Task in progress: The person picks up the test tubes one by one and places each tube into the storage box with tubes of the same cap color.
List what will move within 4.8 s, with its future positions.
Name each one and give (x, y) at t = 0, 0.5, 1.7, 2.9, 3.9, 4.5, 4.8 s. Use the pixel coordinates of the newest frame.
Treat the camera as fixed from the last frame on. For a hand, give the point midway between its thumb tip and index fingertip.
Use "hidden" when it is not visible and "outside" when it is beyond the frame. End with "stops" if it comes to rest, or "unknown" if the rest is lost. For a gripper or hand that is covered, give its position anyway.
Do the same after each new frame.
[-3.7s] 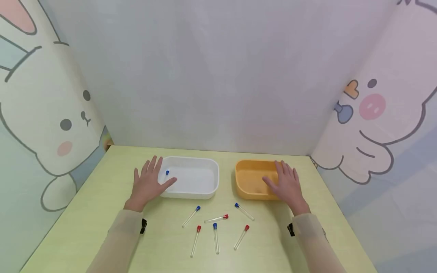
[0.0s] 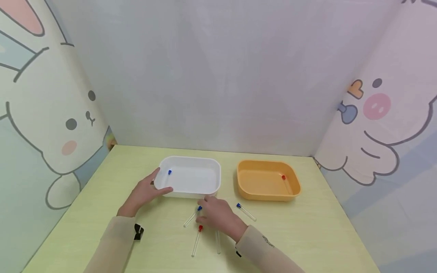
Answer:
blue-capped test tube: (193, 216) (192, 216) (190, 214) (197, 198) (206, 186) (209, 181) (210, 180)
right hand: (197, 217) (194, 219) (191, 218) (197, 204) (205, 188) (206, 182) (208, 175)

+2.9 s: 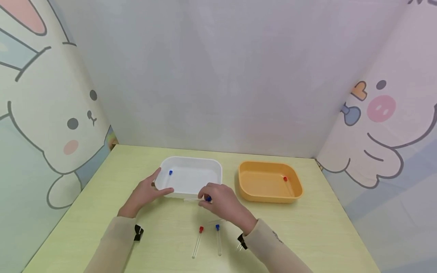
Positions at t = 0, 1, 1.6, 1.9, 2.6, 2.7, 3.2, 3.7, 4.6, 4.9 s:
blue-capped test tube: (198, 199) (208, 187) (210, 182) (212, 181) (211, 181) (212, 181) (208, 180) (207, 179) (197, 174) (189, 174)
right hand: (198, 205) (207, 189) (207, 184) (209, 176) (210, 178) (210, 177) (207, 176) (205, 178) (193, 177) (186, 176)

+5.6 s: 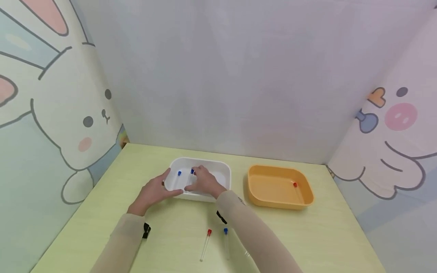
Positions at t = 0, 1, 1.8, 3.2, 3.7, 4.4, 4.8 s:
right hand: (186, 181) (185, 183) (185, 182) (199, 179) (210, 187) (223, 215) (227, 234)

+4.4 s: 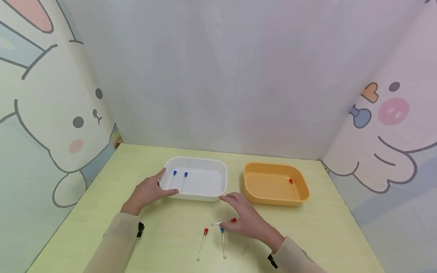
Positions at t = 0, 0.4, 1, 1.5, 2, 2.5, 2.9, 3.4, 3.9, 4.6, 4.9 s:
blue-capped test tube: (223, 242) (223, 242) (223, 242) (224, 243) (223, 242) (223, 235) (222, 227) (219, 213) (217, 195) (210, 179) (206, 174)
right hand: (219, 214) (224, 233) (221, 245) (221, 246) (221, 244) (222, 238) (221, 230) (217, 215) (216, 197) (209, 179) (206, 175)

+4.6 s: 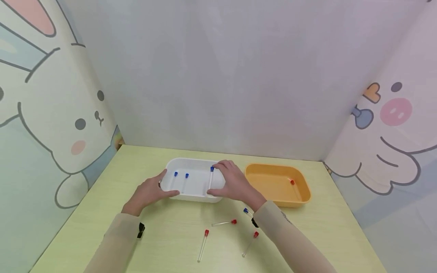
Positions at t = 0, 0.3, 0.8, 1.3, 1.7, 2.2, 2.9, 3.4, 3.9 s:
blue-capped test tube: (210, 180) (207, 175) (202, 176) (199, 179) (199, 182) stops
right hand: (210, 181) (206, 176) (201, 177) (197, 180) (197, 183) (196, 187) (196, 186) (195, 183) (195, 180)

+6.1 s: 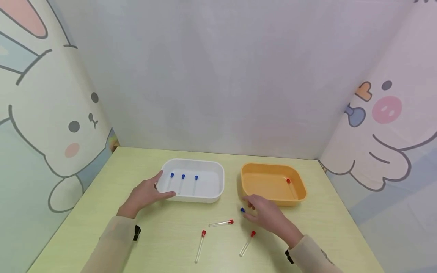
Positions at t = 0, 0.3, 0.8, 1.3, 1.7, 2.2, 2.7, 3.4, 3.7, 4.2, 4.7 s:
blue-capped test tube: (250, 216) (250, 216) (250, 216) (247, 213) (245, 205) (240, 199) (237, 198) (232, 196) (229, 197) (226, 195) (223, 186)
right hand: (244, 210) (246, 214) (247, 219) (241, 212) (239, 203) (234, 196) (231, 192) (228, 195) (227, 197) (225, 197) (221, 187)

